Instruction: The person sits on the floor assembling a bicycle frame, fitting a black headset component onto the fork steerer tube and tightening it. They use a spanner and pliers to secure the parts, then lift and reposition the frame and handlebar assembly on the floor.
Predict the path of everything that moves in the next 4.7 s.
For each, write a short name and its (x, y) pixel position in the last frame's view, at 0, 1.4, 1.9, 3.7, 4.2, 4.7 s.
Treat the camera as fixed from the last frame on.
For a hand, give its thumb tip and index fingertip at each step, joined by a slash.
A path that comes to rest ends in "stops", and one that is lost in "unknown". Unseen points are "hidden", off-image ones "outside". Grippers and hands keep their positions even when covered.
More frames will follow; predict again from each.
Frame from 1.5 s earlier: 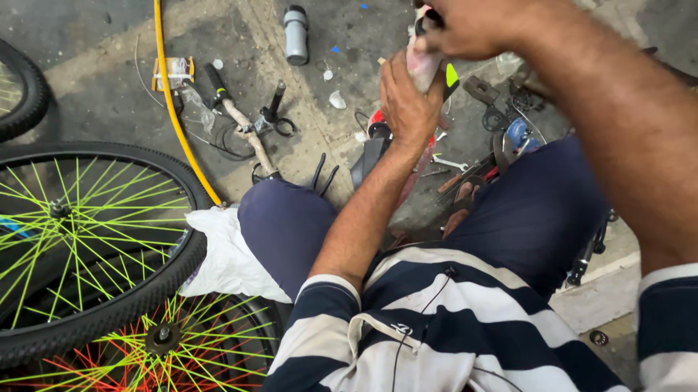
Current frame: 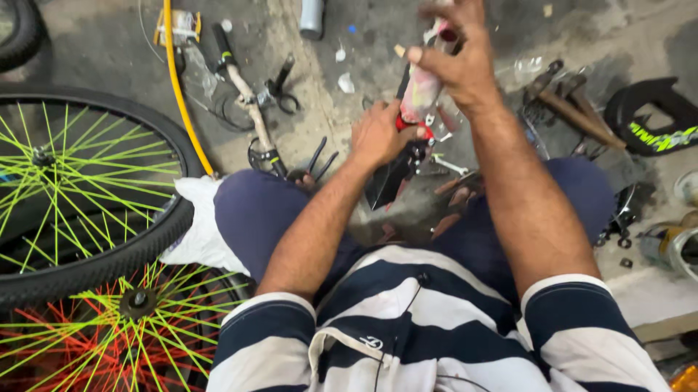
red bicycle frame in plastic wrap with fork: (423, 82) (455, 77) (510, 49) hidden hidden (404, 95)
black threaded headset cup: (445, 39) (405, 46) (408, 50) hidden hidden hidden
left hand: (423, 131)/(403, 107) (416, 48)/(400, 32) (417, 37)/(406, 31) unknown
right hand: (411, 52)/(424, 29) (565, 166)/(556, 173) (505, 204)/(512, 204) (487, 295)/(498, 292) (483, 289)/(491, 285) (491, 277)/(499, 272)

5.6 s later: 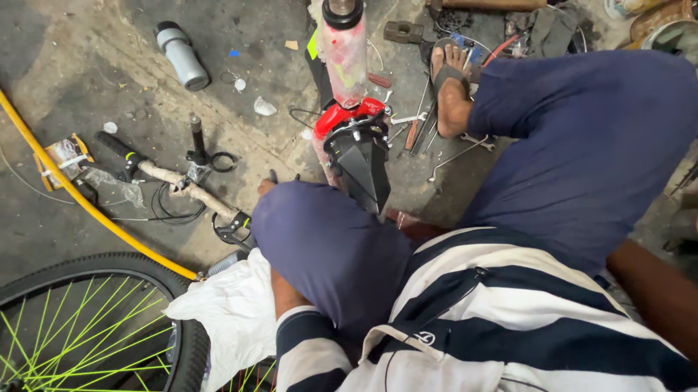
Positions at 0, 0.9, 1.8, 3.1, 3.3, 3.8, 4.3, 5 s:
red bicycle frame in plastic wrap with fork: (345, 54) (345, 54) (345, 54) (345, 54) (345, 54) outside outside outside
red adjustable pliers: hidden (213, 185) outside (466, 3) outside outside outside outside
black threaded headset cup: (342, 13) (342, 13) (342, 13) (342, 13) (342, 13) outside outside outside
left hand: (271, 182)/(253, 188) (48, 76)/(103, 114) outside (483, 38)/outside (308, 89)/(297, 68) (376, 101)/(340, 82) (380, 95)/(343, 79) (381, 96)/(345, 74)
right hand: (530, 210)/(537, 201) (610, 95)/(647, 54) outside (475, 70)/(466, 70) (490, 3)/outside outside outside outside

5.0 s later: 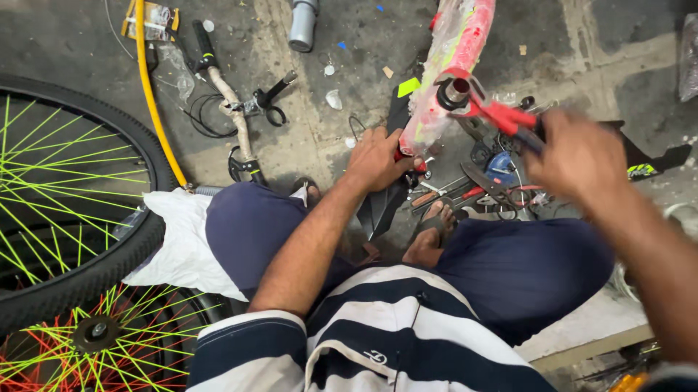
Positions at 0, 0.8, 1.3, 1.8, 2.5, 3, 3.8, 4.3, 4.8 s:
red bicycle frame in plastic wrap with fork: (456, 52) (460, 48) (459, 48) (460, 54) (462, 45) (462, 56) (458, 57) (459, 57) (447, 123)
red adjustable pliers: (493, 111) (484, 88) (482, 99) (482, 88) (476, 79) (475, 87) (471, 84) (467, 87) (451, 190)
black threaded headset cup: (453, 95) (454, 96) (453, 96) (453, 99) (452, 97) (453, 100) (450, 99) (451, 99) (437, 104)
left hand: (419, 163)/(406, 130) (418, 164)/(403, 134) (418, 166)/(404, 138) (421, 165)/(401, 140) (420, 163)/(395, 142) (422, 164)/(394, 146) (419, 165)/(392, 146) (416, 164)/(391, 142) (433, 127)/(407, 83)
right hand: (525, 148)/(546, 120) (525, 109)/(535, 71) (513, 131)/(544, 102) (530, 95)/(540, 70) (518, 94)/(530, 57) (523, 100)/(538, 78) (524, 102)/(534, 78) (522, 116)/(534, 90) unknown

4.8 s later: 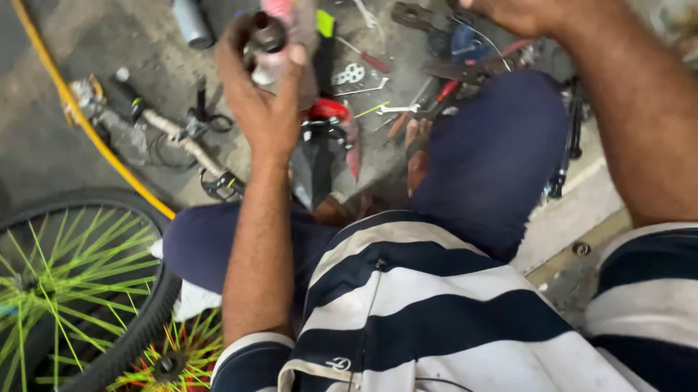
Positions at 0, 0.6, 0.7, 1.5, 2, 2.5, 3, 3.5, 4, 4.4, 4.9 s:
red bicycle frame in plastic wrap with fork: (292, 49) (260, 6) (264, 7) outside outside outside outside outside outside outside outside
red adjustable pliers: (424, 94) (462, 173) (457, 177) (453, 174) (453, 174) hidden hidden hidden hidden hidden hidden
black threaded headset cup: (267, 35) hidden hidden hidden hidden (243, 35) (267, 8) (275, 7) (271, 4) stops
black headset locknut: hidden hidden hidden hidden hidden (600, 122) (504, 85) outside outside outside outside
left hand: (293, 59)/(241, 28) (209, 34)/(215, 33) (206, 42)/(212, 41) (260, 23)/(254, 18) (255, 40)/(256, 30) (267, 21)/(251, 16) outside outside outside outside outside

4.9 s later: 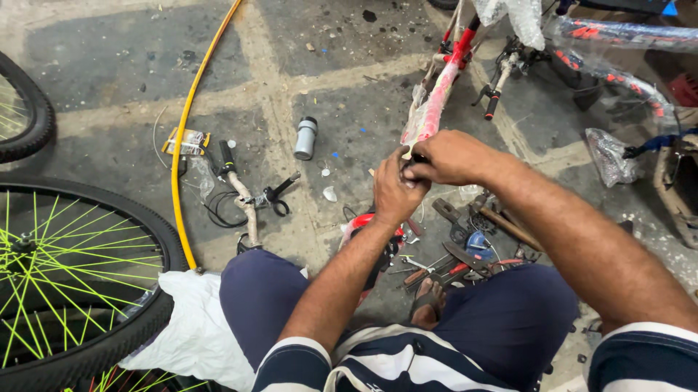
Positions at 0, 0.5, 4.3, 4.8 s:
right hand: (410, 171)/(418, 161) (414, 160)/(417, 146) unknown

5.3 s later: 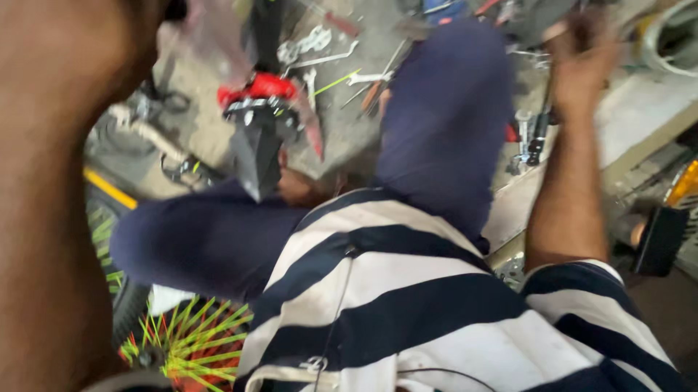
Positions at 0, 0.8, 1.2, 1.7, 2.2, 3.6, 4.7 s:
red bicycle frame in plastic wrap with fork: (218, 49) outside outside outside outside outside outside
large silver open-ended spanner: (453, 67) (468, 58) outside outside outside outside (173, 63)
black headset locknut: hidden (141, 8) outside outside outside outside outside
left hand: (160, 7)/(111, 13) (164, 12)/(99, 4) outside outside outside outside outside
right hand: (556, 43)/(563, 34) (431, 78)/(437, 77) (447, 76)/(457, 75) outside outside outside (110, 74)/(52, 42)

